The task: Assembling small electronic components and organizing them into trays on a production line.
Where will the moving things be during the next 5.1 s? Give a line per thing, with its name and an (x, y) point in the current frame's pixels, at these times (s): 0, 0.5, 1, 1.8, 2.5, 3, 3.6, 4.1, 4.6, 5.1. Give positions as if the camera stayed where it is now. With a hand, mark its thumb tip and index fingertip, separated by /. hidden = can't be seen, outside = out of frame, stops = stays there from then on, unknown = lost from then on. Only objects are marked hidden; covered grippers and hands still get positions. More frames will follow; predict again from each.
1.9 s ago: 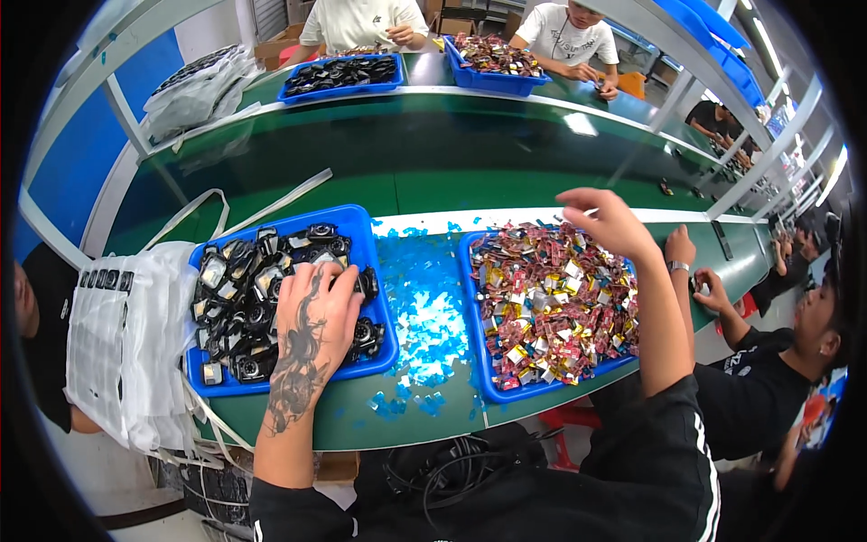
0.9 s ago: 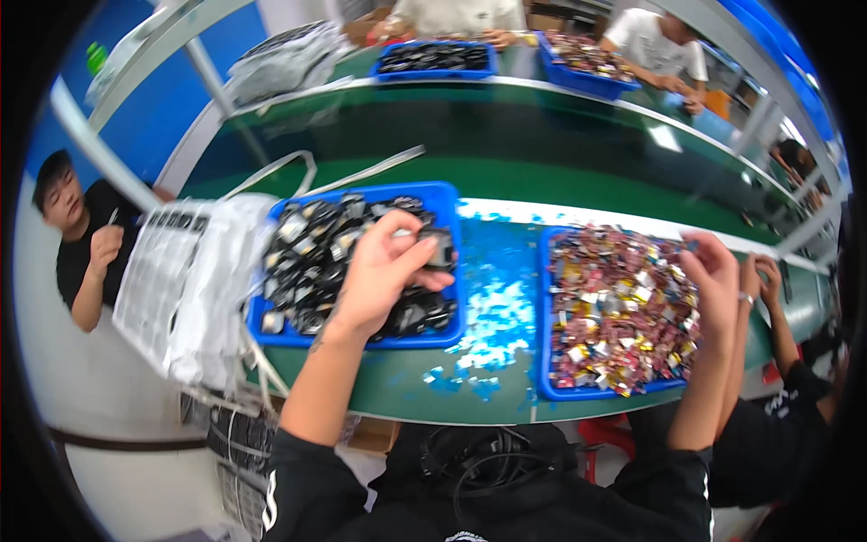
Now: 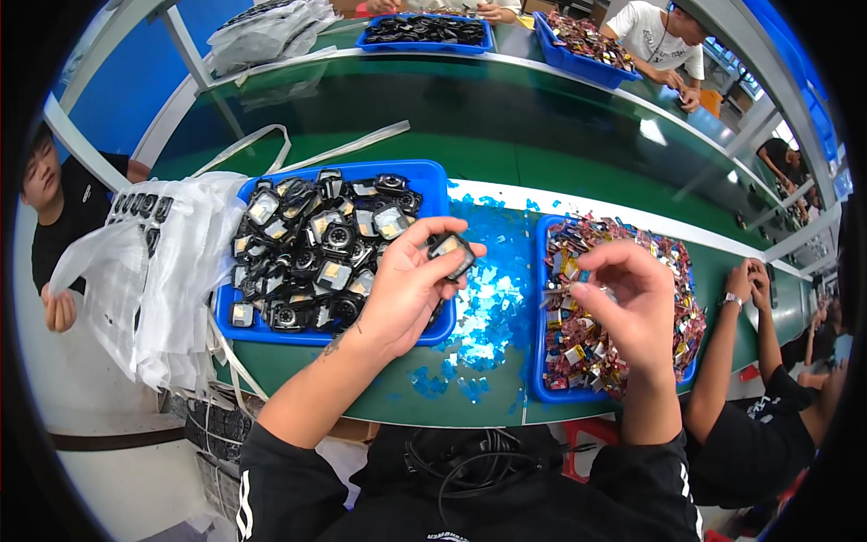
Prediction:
black plastic watch case: (452, 253) (476, 275) (479, 303) (479, 300) (481, 315) (484, 273) (519, 293) (523, 293) (528, 294) (530, 305)
red circuit board with battery: (587, 279) (518, 300) (517, 317) (514, 312) (515, 327) (527, 328) (515, 324) (520, 322) (519, 325) (517, 335)
left hand: (460, 251)/(461, 228) (510, 332)/(514, 290) (510, 343)/(517, 322) (506, 327)/(502, 320) (508, 335)/(510, 328) (488, 288)/(487, 250) (505, 302)/(518, 265) (506, 310)/(522, 277) stops
right hand: (577, 287)/(582, 260) (535, 296)/(536, 271) (524, 327)/(514, 305) (528, 306)/(534, 300) (524, 322)/(523, 304) (526, 330)/(524, 310) (531, 313)/(538, 306) (530, 315)/(537, 306) (528, 314)/(531, 307) (529, 309)/(556, 303)

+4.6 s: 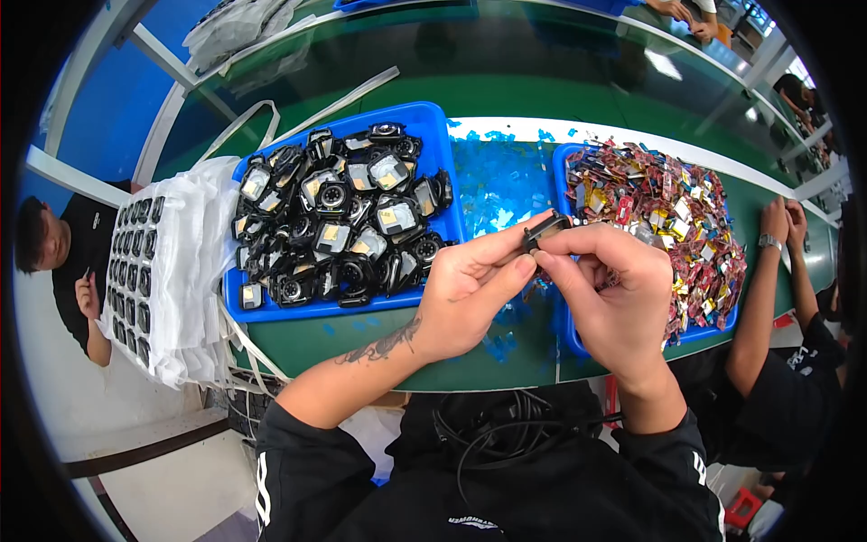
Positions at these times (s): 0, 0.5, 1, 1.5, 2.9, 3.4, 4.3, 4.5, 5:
black plastic watch case: (546, 233) (551, 247) (521, 220) (519, 243) (521, 247) (510, 157) (560, 83) stops
red circuit board with battery: (538, 271) (538, 284) (540, 267) (555, 283) (528, 277) (526, 177) (570, 88) stops
left hand: (525, 262)/(540, 220) (526, 262)/(543, 219) (512, 253)/(541, 222) (534, 268)/(541, 256) (533, 268)/(525, 216) (506, 227)/(491, 178) (462, 199)/(457, 178) (460, 193)/(470, 186) (475, 201)/(472, 159)
right hand: (550, 258)/(553, 249) (551, 251)/(581, 242) (551, 268)/(557, 243) (570, 278)/(580, 264) (555, 265)/(563, 220) (549, 153)/(541, 123) (497, 230)/(505, 229) (608, 166)/(612, 154) (631, 142)/(632, 140)

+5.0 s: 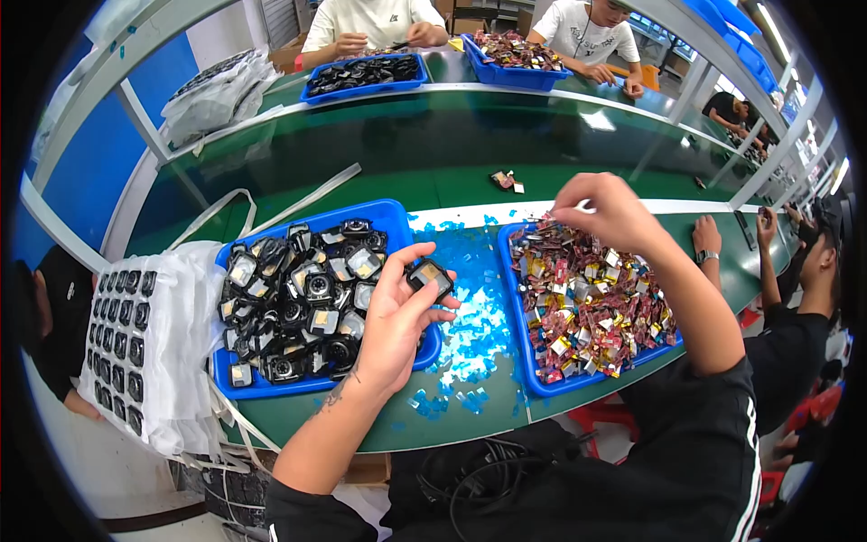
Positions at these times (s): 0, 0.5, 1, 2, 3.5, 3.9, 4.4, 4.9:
black plastic watch case: (429, 279) (444, 306) (431, 314) (442, 306) (465, 293) (476, 296) (458, 281) (470, 302)
red circuit board with battery: (549, 220) (464, 335) (455, 326) (470, 314) (463, 324) (474, 325) (476, 310) (484, 327)
left hand: (440, 282)/(434, 248) (502, 337)/(501, 314) (490, 319)/(488, 316) (483, 323)/(486, 317) (480, 321)/(482, 272) (481, 324)/(486, 277) (464, 306)/(481, 277) (486, 334)/(492, 309)
right hand: (563, 214)/(564, 211) (524, 292)/(530, 289) (502, 307)/(507, 305) (504, 310)/(490, 295) (494, 306)/(494, 296) (495, 306)/(510, 304) (512, 317)/(512, 291) (517, 320)/(512, 308)

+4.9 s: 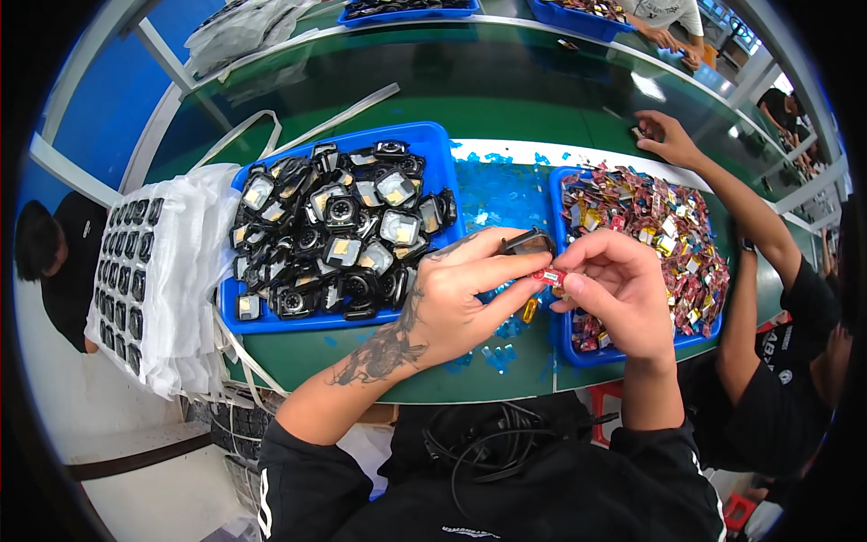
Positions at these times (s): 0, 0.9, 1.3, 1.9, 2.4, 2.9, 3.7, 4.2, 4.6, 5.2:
black plastic watch case: (527, 247) (544, 252) (519, 251) (511, 115) (530, 110) stops
red circuit board with battery: (545, 282) (536, 267) (508, 263) (501, 110) (521, 105) stops
black plastic watch case: hidden hidden hidden hidden (440, 187) (456, 190) (502, 236) (503, 237) (505, 239) (500, 232)
red circuit board with battery: hidden hidden hidden hidden (599, 181) (644, 221) (523, 267) (533, 263) (534, 269) (529, 271)
left hand: (528, 286)/(539, 258) (532, 281)/(544, 228) (523, 273)/(513, 215) (395, 200)/(387, 183) (441, 182)/(435, 175) (491, 223)/(503, 200) (531, 273)/(526, 271) (530, 274)/(523, 270) (528, 277)/(524, 272) (525, 272)/(527, 265)
right hand: (567, 276)/(562, 261) (552, 267)/(574, 238) (537, 263)/(545, 218) (510, 129)/(518, 105) (613, 188)/(609, 181) (643, 206)/(656, 192) (540, 250)/(554, 248) (550, 249)/(553, 242) (548, 253)/(554, 244) (551, 257)/(537, 210)

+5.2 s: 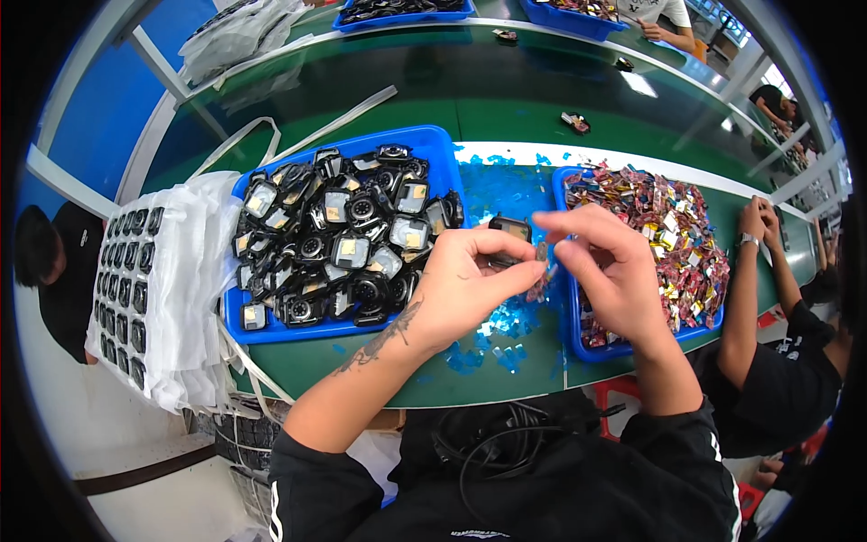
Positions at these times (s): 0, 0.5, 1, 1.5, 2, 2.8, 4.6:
black plastic watch case: (509, 233) (525, 229) (542, 225) (541, 228) (552, 242) (535, 238) (510, 101)
red circuit board with battery: (539, 271) (533, 272) (530, 272) (532, 273) (534, 286) (549, 279) (496, 101)
left hand: (536, 272)/(536, 265) (515, 246)/(520, 191) (532, 252)/(543, 204) (532, 258)/(538, 209) (533, 266)/(542, 217) (524, 279)/(547, 249) outside
right hand: (560, 256)/(546, 211) (549, 257)/(546, 239) (547, 246)/(550, 234) (548, 246)/(551, 234) (553, 252)/(584, 259) (571, 262)/(572, 257) (510, 107)/(515, 86)

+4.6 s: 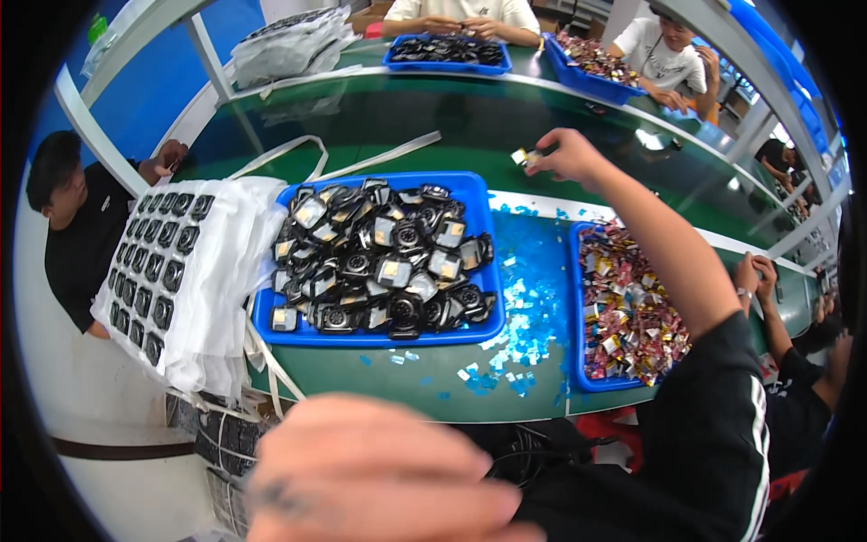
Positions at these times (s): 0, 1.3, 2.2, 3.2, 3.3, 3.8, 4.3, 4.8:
black plastic watch case: (535, 160) (617, 191) stops
red circuit board with battery: (523, 159) (613, 185) stops
black plastic watch case: hidden (527, 269) (532, 280) (512, 261) (510, 267) (529, 272) (571, 286) (575, 288)
red circuit board with battery: hidden hidden (566, 294) (655, 256) (676, 241) (630, 316) (565, 311) (566, 321)
left hand: (535, 482)/(521, 490) (531, 258)/(536, 256) (560, 310)/(558, 297) (525, 267)/(513, 232) (524, 270)/(512, 243) (533, 264)/(527, 241) (560, 304)/(558, 273) (563, 310)/(566, 275)
right hand: (536, 165)/(541, 147) (697, 282)/(704, 273) (571, 290)/(584, 284) (662, 256)/(661, 246) (684, 251)/(684, 242) (637, 315)/(635, 302) (577, 297)/(577, 284) (577, 302)/(584, 298)

